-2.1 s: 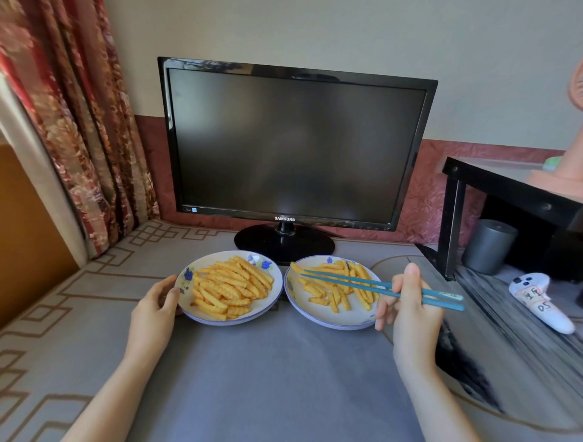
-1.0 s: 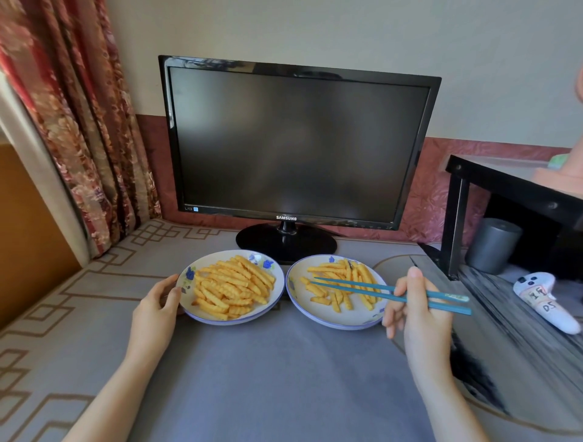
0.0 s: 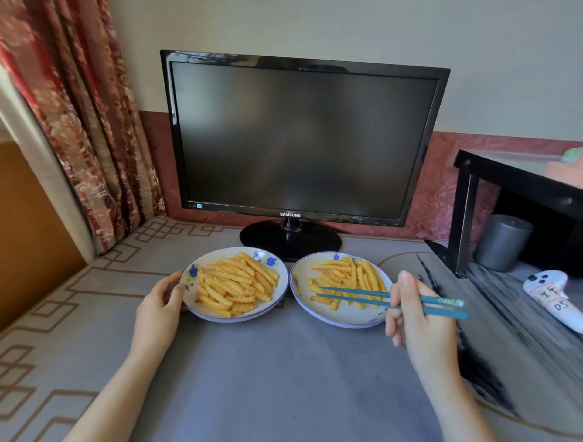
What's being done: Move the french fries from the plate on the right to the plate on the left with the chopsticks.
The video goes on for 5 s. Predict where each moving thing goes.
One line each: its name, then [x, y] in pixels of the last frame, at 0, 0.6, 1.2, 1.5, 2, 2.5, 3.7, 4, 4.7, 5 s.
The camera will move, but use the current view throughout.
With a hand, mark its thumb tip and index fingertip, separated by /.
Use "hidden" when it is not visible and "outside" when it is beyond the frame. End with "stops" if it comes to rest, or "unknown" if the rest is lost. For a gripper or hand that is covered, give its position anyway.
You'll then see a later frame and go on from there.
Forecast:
pair of blue chopsticks: [392, 300] [399, 294] [341, 303] [334, 308] [393, 294] [392, 296] [412, 293] [409, 296] [356, 292] [350, 299]
golden french fry: [318, 289] [318, 280] [253, 294] [245, 309] [247, 310] [247, 310] hidden hidden hidden hidden
short french fry: [322, 300] [322, 300] [322, 300] [322, 300] [322, 300] [322, 300] [322, 300] [321, 297] [270, 281] [266, 296]
right hand: [405, 273]/[395, 308] [425, 270]/[406, 301] [366, 280]/[354, 311] [359, 281]/[346, 313] [414, 270]/[398, 298] [415, 271]/[399, 301] [440, 267]/[426, 293] [434, 267]/[421, 296] [379, 267]/[367, 298] [370, 272]/[359, 304]

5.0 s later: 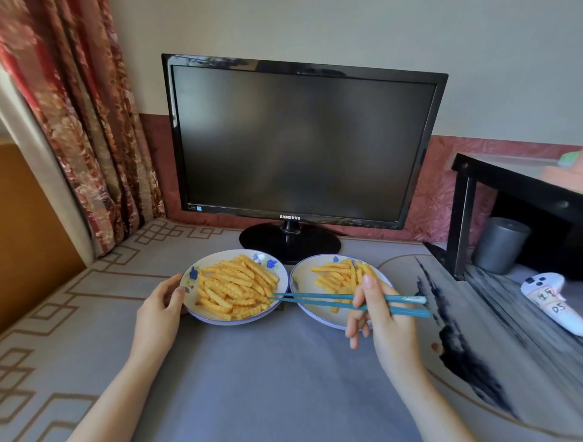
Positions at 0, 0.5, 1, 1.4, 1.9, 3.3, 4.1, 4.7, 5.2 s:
pair of blue chopsticks: [351, 302] [402, 296] [397, 296] [351, 304] [358, 302] [374, 275] [342, 270] [409, 305] [403, 289]
golden french fry: hidden [323, 286] [316, 283] [266, 285] [272, 286] stops
golden french fry: hidden hidden hidden hidden hidden [282, 253] [246, 285] stops
short french fry: [335, 307] [335, 307] [335, 307] [335, 307] [335, 307] [335, 307] [335, 307] [317, 306] [307, 281]
right hand: [370, 275]/[360, 307] [420, 272]/[407, 301] [418, 272]/[402, 302] [373, 285]/[358, 312] [380, 283]/[364, 310] [403, 249]/[387, 280] [362, 245]/[348, 274] [430, 275]/[420, 307] [430, 260]/[414, 292]

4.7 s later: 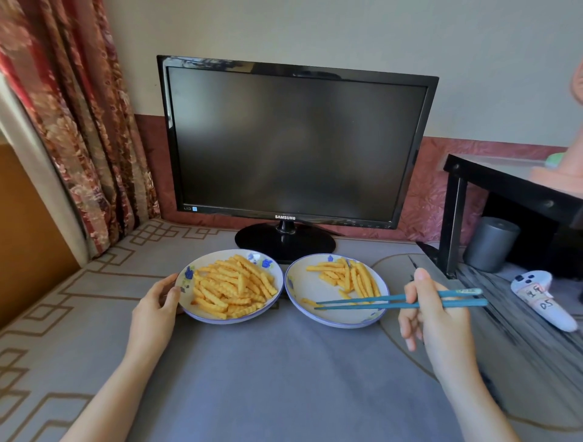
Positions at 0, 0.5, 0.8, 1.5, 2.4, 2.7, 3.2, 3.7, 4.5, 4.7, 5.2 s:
pair of blue chopsticks: [401, 302] [394, 286] [315, 271] [303, 266] [381, 264] [368, 258] [317, 244] [257, 263] [384, 266] [384, 267] [357, 257]
short french fry: [311, 303] [302, 279] [229, 276] hidden hidden hidden hidden hidden hidden hidden hidden
golden french fry: [321, 269] [321, 269] hidden hidden [313, 259] [299, 256] [248, 246] [206, 273] [210, 276] stops
golden french fry: hidden hidden hidden hidden hidden hidden hidden [321, 273] [322, 273] [323, 273] [283, 256]
right hand: [421, 272]/[411, 304] [421, 258]/[405, 289] [339, 242]/[330, 276] [319, 240]/[308, 272] [398, 239]/[388, 268] [388, 232]/[376, 262] [339, 218]/[329, 249] [263, 235]/[259, 266] [399, 238]/[389, 267] [400, 241]/[389, 272] [381, 229]/[369, 257]

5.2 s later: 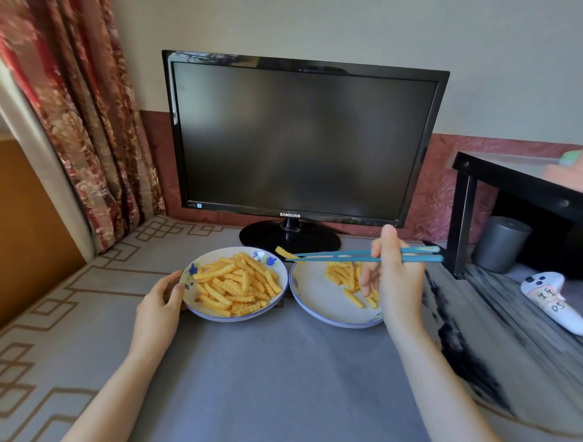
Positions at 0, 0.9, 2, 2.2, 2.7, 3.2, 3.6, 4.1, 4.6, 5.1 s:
pair of blue chopsticks: [363, 256] [335, 250] [386, 265] [388, 264] [389, 264] [333, 275] [355, 268] [396, 270] [398, 270] [339, 282]
golden french fry: hidden hidden [338, 264] [337, 264] [335, 262] [255, 267] hidden hidden hidden hidden
golden french fry: hidden hidden hidden hidden hidden hidden hidden [335, 270] [331, 270] [247, 285]
right hand: [389, 228]/[375, 256] [355, 224]/[344, 250] [396, 241]/[385, 268] [402, 240]/[390, 267] [405, 239]/[393, 269] [356, 251]/[346, 278] [377, 245]/[364, 271] [408, 242]/[399, 271] [411, 240]/[401, 272] [359, 252]/[352, 285]

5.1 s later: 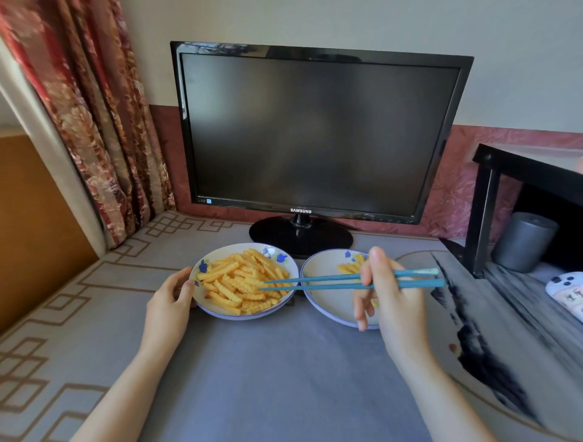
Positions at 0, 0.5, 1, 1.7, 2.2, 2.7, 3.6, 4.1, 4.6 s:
pair of blue chopsticks: [353, 282] [324, 296] [414, 263] [414, 271] [412, 268] [383, 265] [377, 269] [432, 271] [398, 270]
golden french fry: [258, 283] [243, 292] hidden hidden hidden hidden hidden hidden hidden
golden french fry: hidden hidden [349, 274] [349, 274] [330, 271] [286, 254] hidden hidden hidden
long french fry: hidden hidden hidden hidden hidden [349, 283] [349, 283] [349, 284] [326, 280]
right hand: [375, 250]/[367, 285] [338, 270]/[332, 302] [434, 236]/[418, 265] [425, 240]/[417, 273] [432, 237]/[421, 270] [417, 237]/[403, 269] [400, 240]/[386, 271] [453, 241]/[441, 266] [416, 239]/[405, 270]

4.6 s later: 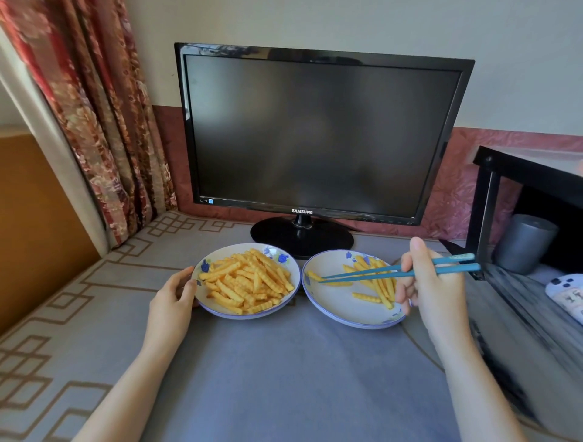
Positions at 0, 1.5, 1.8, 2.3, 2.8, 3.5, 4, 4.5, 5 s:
pair of blue chopsticks: [399, 271] [347, 280] [386, 266] [422, 269] [429, 272] [405, 274] [412, 273] [382, 269] [339, 277]
long french fry: [327, 281] [265, 278] [268, 282] [268, 282] [268, 282] hidden hidden hidden hidden
golden french fry: hidden hidden hidden [360, 277] [358, 276] [333, 282] [332, 278] [287, 253] [277, 263]
right hand: [418, 240]/[407, 271] [366, 253]/[356, 286] [412, 242]/[396, 270] [435, 240]/[425, 272] [439, 243]/[430, 275] [417, 244]/[408, 273] [428, 241]/[419, 276] [411, 244]/[398, 274] [349, 255]/[341, 285]

